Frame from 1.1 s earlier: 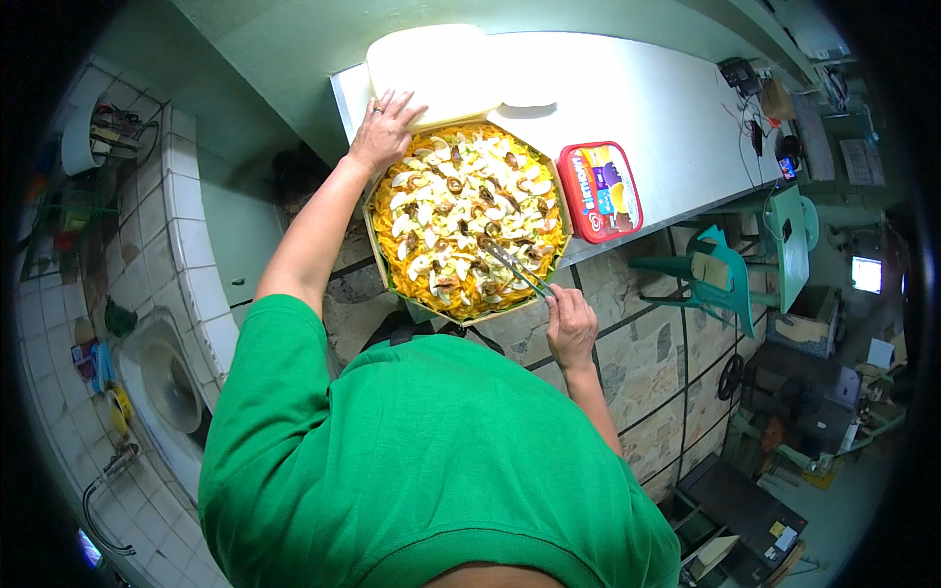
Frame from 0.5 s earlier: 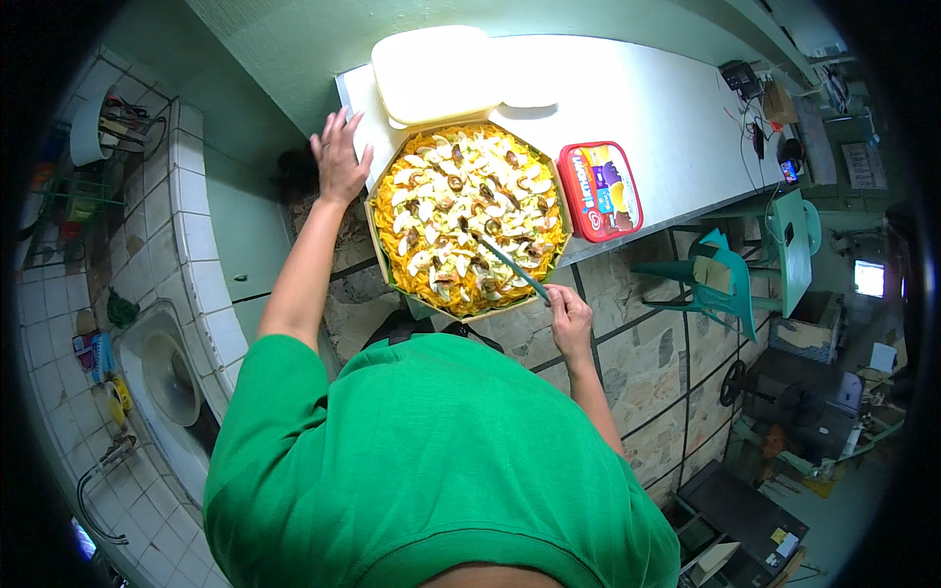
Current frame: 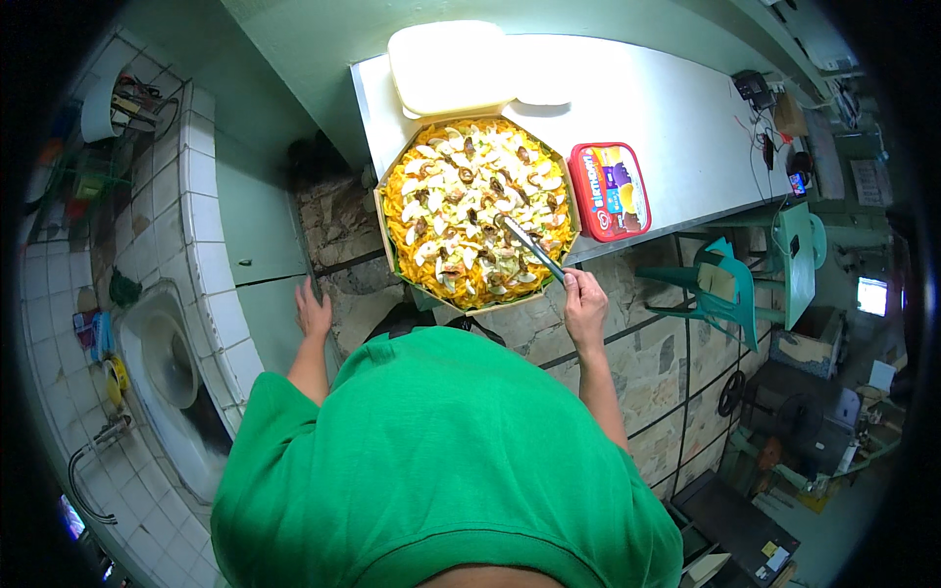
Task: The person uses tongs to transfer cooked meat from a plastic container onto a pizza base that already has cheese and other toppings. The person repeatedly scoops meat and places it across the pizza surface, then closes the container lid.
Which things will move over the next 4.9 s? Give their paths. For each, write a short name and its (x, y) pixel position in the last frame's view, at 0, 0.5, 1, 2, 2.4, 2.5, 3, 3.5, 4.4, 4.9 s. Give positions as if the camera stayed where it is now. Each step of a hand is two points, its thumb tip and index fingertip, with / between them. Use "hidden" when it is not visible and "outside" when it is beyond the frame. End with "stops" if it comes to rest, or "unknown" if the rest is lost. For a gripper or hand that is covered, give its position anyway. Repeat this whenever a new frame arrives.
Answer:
metal tongs: (535, 248) (527, 250) (528, 251) (502, 234) (527, 245) (528, 247) (524, 252) (559, 243) (615, 223) (557, 170)
left hand: (326, 296)/(307, 277) (324, 295)/(303, 282) (325, 305)/(304, 291) (326, 306)/(306, 295) (328, 306)/(308, 296) (328, 304)/(309, 292) (328, 304)/(309, 293) (326, 299)/(307, 287) (438, 113)/(433, 70) (414, 113)/(426, 87)
right hand: (570, 275)/(567, 272) (559, 271)/(559, 266) (558, 273)/(558, 268) (539, 252)/(540, 246) (561, 266)/(561, 261) (561, 268)/(562, 263) (557, 275)/(557, 270) (592, 268)/(589, 266) (636, 250)/(633, 247) (576, 195)/(586, 195)

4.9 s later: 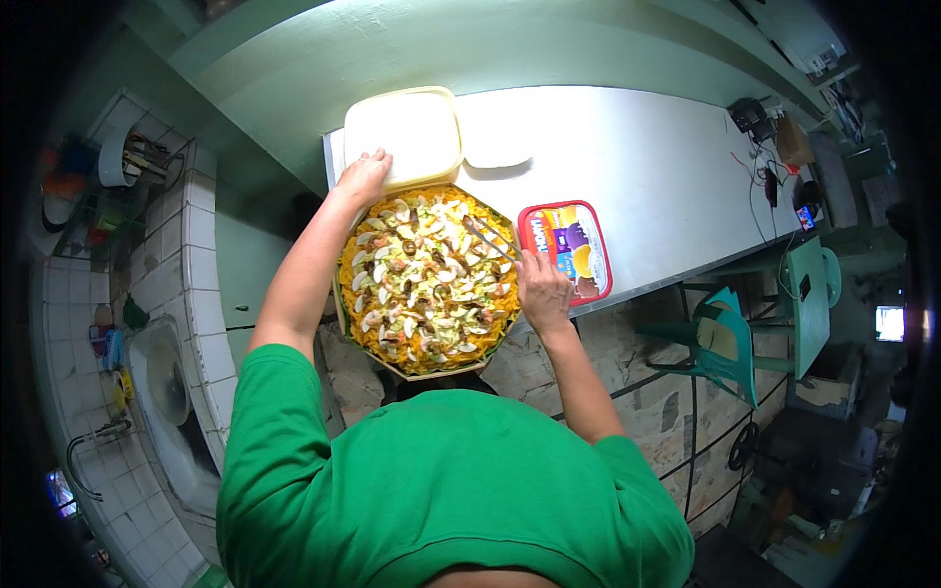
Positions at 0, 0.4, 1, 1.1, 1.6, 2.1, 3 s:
metal tongs: (493, 240) (487, 237) (578, 261) (580, 258) (605, 216) (509, 138) (512, 150)
left hand: (374, 183)/(385, 157) (378, 183)/(389, 157) (492, 154)/(495, 139) (492, 159)/(500, 150) (470, 152)/(485, 122) (471, 176)/(458, 117) (439, 166)/(435, 136)
right hand: (517, 263)/(528, 262) (522, 261)/(526, 254) (594, 287)/(584, 287) (601, 292)/(593, 289) (627, 245)/(621, 244) (523, 174)/(529, 151) (604, 258)/(606, 247)

